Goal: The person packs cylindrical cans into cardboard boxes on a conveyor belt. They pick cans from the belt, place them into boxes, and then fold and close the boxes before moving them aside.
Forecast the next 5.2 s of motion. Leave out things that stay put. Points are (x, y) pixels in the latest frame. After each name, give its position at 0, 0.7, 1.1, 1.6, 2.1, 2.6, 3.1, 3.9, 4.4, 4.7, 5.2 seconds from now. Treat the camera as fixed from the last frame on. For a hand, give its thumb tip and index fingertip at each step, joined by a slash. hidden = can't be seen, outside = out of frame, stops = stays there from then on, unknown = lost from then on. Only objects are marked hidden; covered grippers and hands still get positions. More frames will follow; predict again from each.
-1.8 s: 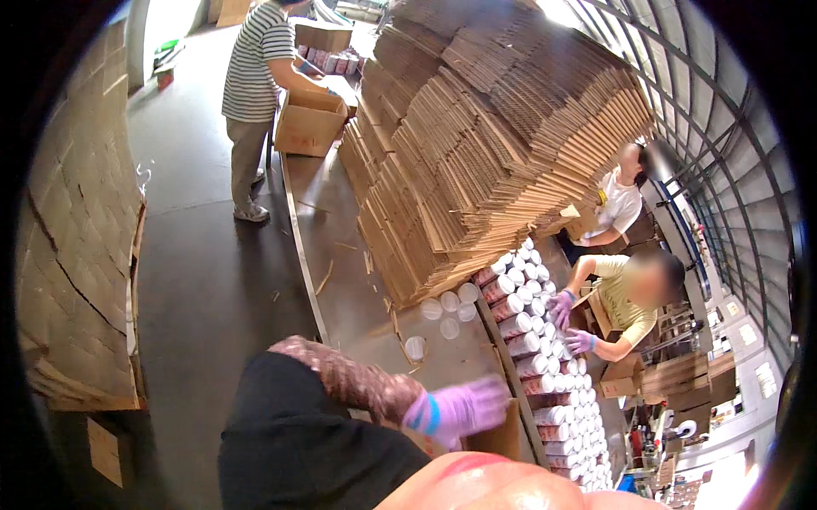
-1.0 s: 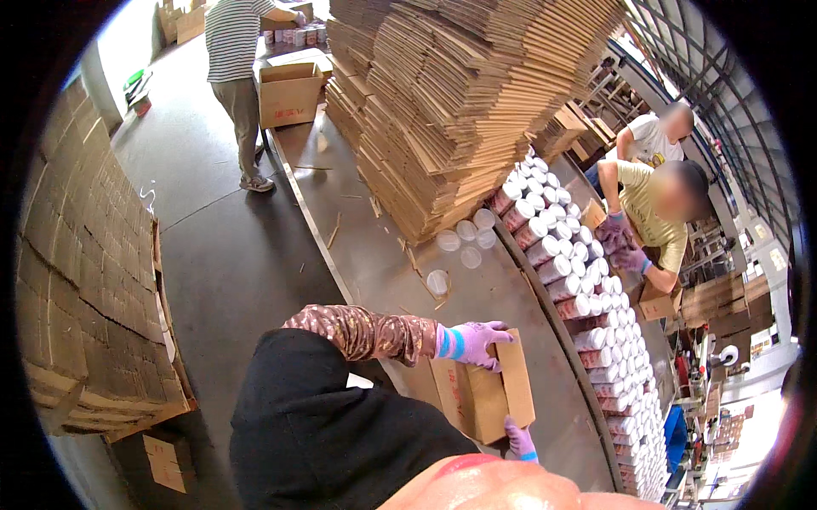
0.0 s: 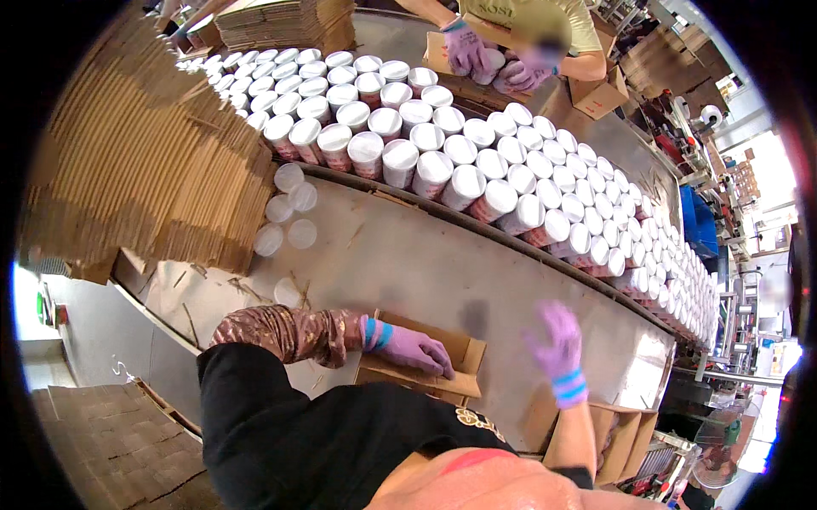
cardboard box with red print: (421, 363) (413, 361) (413, 361) (413, 361) (413, 361) (413, 361) (403, 370) (510, 432) (541, 428) (599, 441) (621, 454)
white-lidded cans: hidden (458, 174) (445, 215) hidden hidden hidden hidden hidden hidden hidden hidden
white-lidded cans: hidden (496, 189) (496, 237) hidden hidden hidden hidden hidden hidden hidden hidden
white-lidded cans: hidden hidden hidden hidden (430, 173) (407, 273) hidden hidden hidden hidden hidden
white-lidded cans: hidden hidden hidden hidden (496, 201) (445, 294) hidden hidden hidden hidden hidden
left hand: (438, 372)/(450, 373) (471, 180)/(476, 164) (451, 229)/(466, 200) (436, 332)/(426, 329) (429, 269)/(430, 248) (413, 277)/(435, 247) (412, 338)/(414, 332) (498, 369)/(494, 367) (506, 415)/(499, 417) (579, 416)/(564, 419) (471, 361)/(466, 337)
right hand: (517, 339)/(527, 309) (485, 204)/(501, 166) (477, 250)/(504, 210) (430, 355)/(433, 341) (462, 235)/(483, 195) (440, 315)/(459, 271) (416, 353)/(408, 339) (500, 478)/(516, 467) (568, 459)/(587, 460) (576, 464)/(597, 466) (547, 451)/(572, 470)

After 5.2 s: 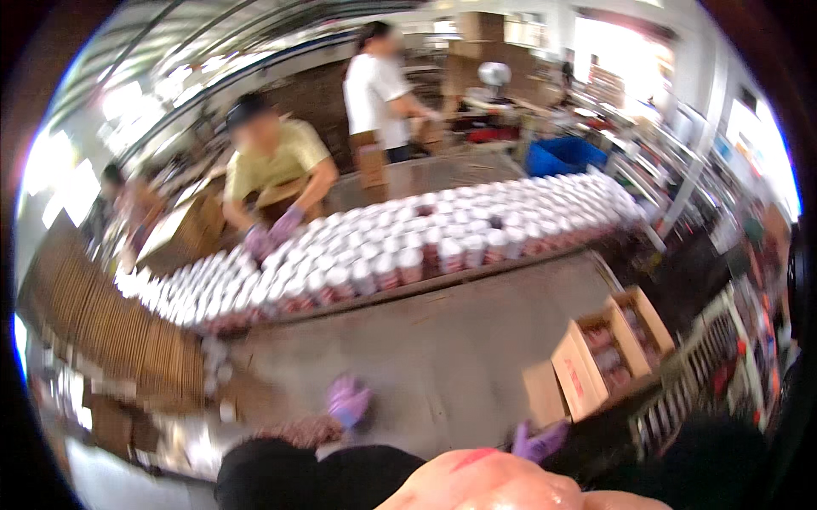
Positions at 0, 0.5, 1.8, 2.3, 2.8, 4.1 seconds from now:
left hand: (379, 396)/(369, 384) (317, 412)/(298, 409) (322, 427)/(301, 419) (76, 286)/(59, 267) (66, 271)/(48, 252) (63, 311)/(47, 284)
right hand: (530, 426)/(569, 421) (492, 433)/(513, 425) (510, 426)/(533, 414) (450, 448)/(479, 440) (317, 354)/(324, 320) (182, 351)/(183, 325)

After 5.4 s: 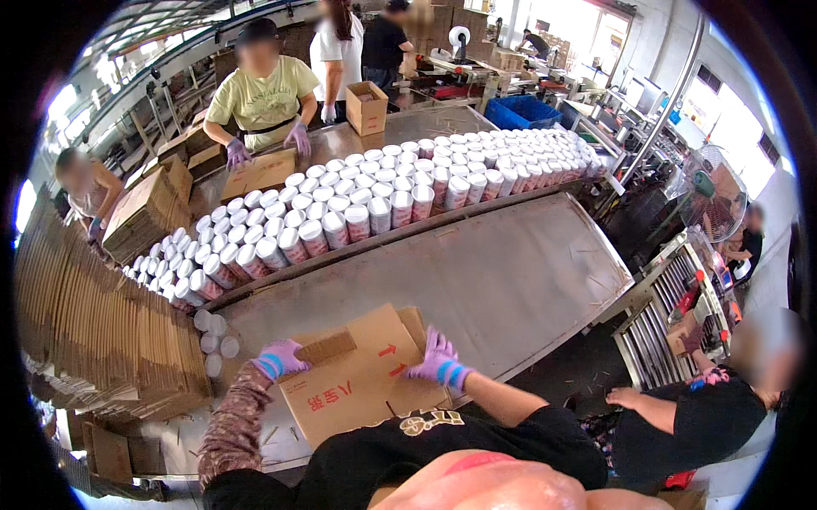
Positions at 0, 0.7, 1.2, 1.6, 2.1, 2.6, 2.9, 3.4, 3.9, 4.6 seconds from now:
cardboard box with red print: (357, 376) (329, 333) (326, 358) (345, 358) (356, 373) (365, 347) (355, 335) (364, 359) (346, 345) (346, 345)
white-lidded cans: hidden hidden hidden hidden hidden hidden hidden hidden (283, 241) (310, 302)
white-lidded cans: hidden hidden hidden hidden hidden hidden hidden hidden (326, 238) (338, 281)
left hand: (313, 363)/(305, 350) (300, 375)/(295, 344) (340, 368)/(315, 359) (369, 376)/(368, 350) (351, 373)/(346, 342) (338, 371)/(334, 341) (325, 361)/(320, 329) (364, 352)/(367, 318) (320, 252)/(314, 228) (325, 307)/(318, 270)
right hand: (403, 363)/(439, 323) (371, 308)/(369, 283) (370, 304)/(367, 290) (393, 318)/(389, 293) (418, 368)/(412, 341) (410, 370)/(412, 299) (411, 357)/(407, 293) (433, 380)/(423, 359) (332, 249)/(318, 217) (351, 287)/(332, 268)

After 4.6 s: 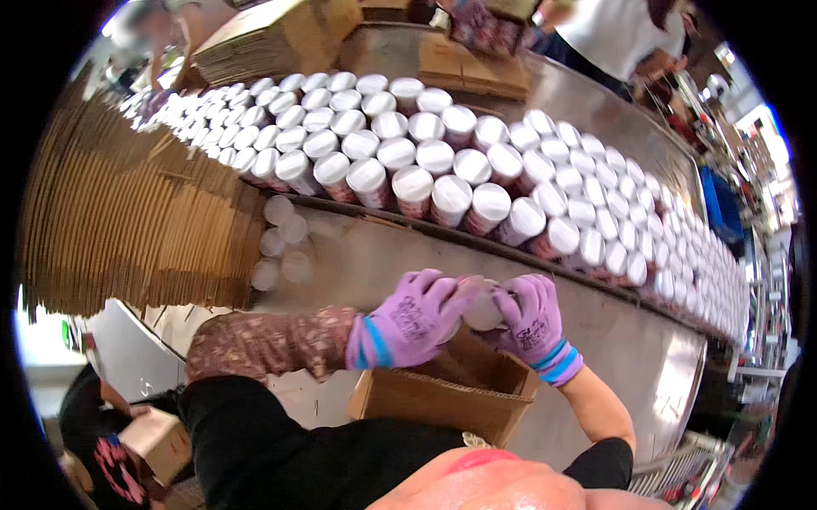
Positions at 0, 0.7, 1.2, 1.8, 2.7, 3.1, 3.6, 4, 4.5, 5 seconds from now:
cardboard box with red print: (444, 389) (444, 389) (444, 389) (402, 444) (614, 487) stops
cardboard box with red print: (390, 388) (390, 388) (390, 388) (390, 388) (390, 388) (436, 376) (471, 372) (468, 379) (481, 386) (428, 411)
white-lidded cans: hidden (438, 197) (413, 321) hidden hidden hidden hidden hidden hidden hidden
white-lidded cans: (488, 208) (498, 215) (453, 349) hidden hidden hidden hidden hidden hidden hidden
left hand: (449, 335)/(477, 291) (462, 232)/(473, 180) (416, 336)/(444, 299) (325, 399)/(344, 429) (539, 347)/(549, 309) (397, 381)/(413, 356) (439, 454)/(448, 450) (405, 456)/(418, 410) (399, 437)/(407, 397) (409, 444)/(442, 419)
right hand: (495, 324)/(494, 292) (479, 241)/(499, 192) (454, 364)/(463, 323) (446, 454)/(452, 413) outside (465, 392)/(508, 371) (530, 392)/(592, 351) (499, 422)/(554, 401) (492, 477)/(518, 417) (490, 443)/(496, 416)

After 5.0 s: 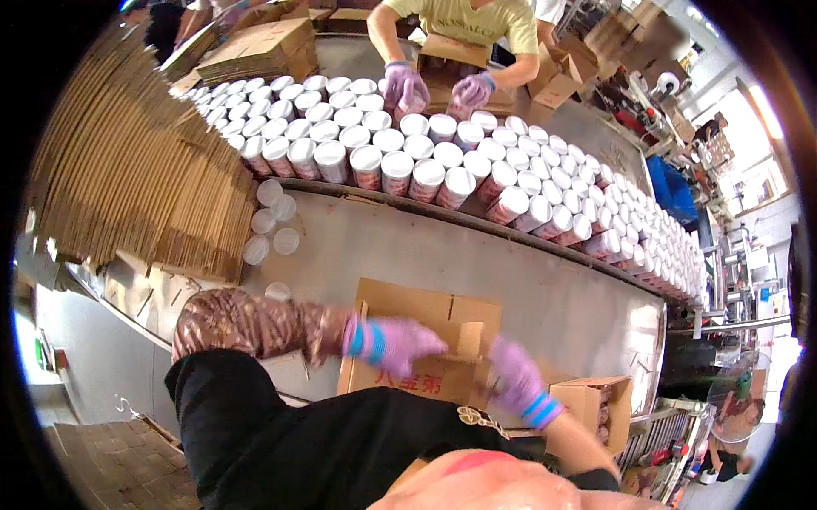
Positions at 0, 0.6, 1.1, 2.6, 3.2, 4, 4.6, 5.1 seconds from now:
cardboard box with red print: (419, 372) (415, 356) (415, 356) (412, 337) (397, 377) (607, 399) stops
cardboard box with red print: (428, 306) (428, 306) (428, 306) (428, 306) (428, 306) (415, 313) (474, 306) (459, 306)
white-lidded cans: (426, 180) (401, 186) (386, 292) hidden hidden hidden hidden hidden
white-lidded cans: (457, 187) (440, 188) (462, 302) hidden hidden hidden hidden hidden
left hand: (416, 374)/(442, 352) (411, 207)/(429, 184) (415, 298)/(424, 292) (426, 299)/(420, 304) (341, 359)/(357, 364) (445, 277)/(449, 231) (441, 298)/(446, 290) (441, 340)/(459, 302)
right hand: (483, 381)/(486, 351) (442, 201)/(440, 171) (427, 310)/(429, 276) (431, 318)/(419, 305) (450, 397)/(445, 377) (556, 444)/(589, 433) (557, 284)/(570, 260) (505, 285)/(546, 253)

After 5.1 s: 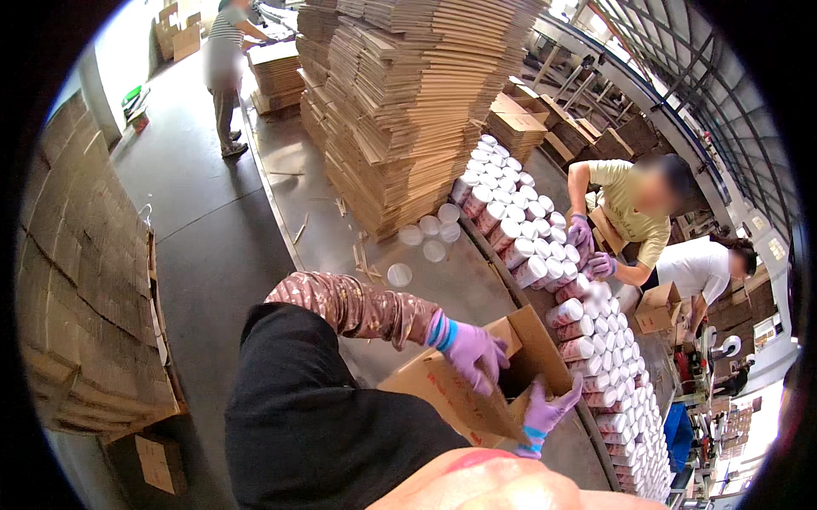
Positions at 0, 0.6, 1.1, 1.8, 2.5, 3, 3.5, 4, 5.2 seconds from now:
cardboard box with red print: (498, 376) (500, 380) (469, 398) (465, 383) (465, 383) (465, 383) (465, 383) (433, 394) (443, 393)
white-lidded cans: hidden hidden (565, 325) (504, 337) hidden hidden hidden hidden hidden
white-lidded cans: hidden hidden (579, 346) (531, 353) hidden hidden hidden hidden hidden
white-lidded cans: hidden hidden hidden hidden (542, 284) (534, 292) (480, 318) hidden hidden
white-lidded cans: hidden hidden hidden (591, 360) (565, 332) (558, 323) (507, 350) hidden hidden
left hand: (480, 381)/(518, 359) (533, 331)/(543, 303) (460, 403)/(480, 402) (497, 344)/(525, 332) (542, 311)/(564, 288) (529, 307)/(554, 291) (507, 337)/(499, 339) (443, 370)/(442, 359) (416, 359)/(412, 374)
right hand: (543, 381)/(582, 377) (480, 438)/(511, 422) (527, 399)/(546, 374) (522, 369)/(543, 343) (552, 347)/(576, 312) (559, 332)/(572, 317) (496, 365)/(500, 352) (460, 377)/(451, 374) (476, 425)/(475, 419)

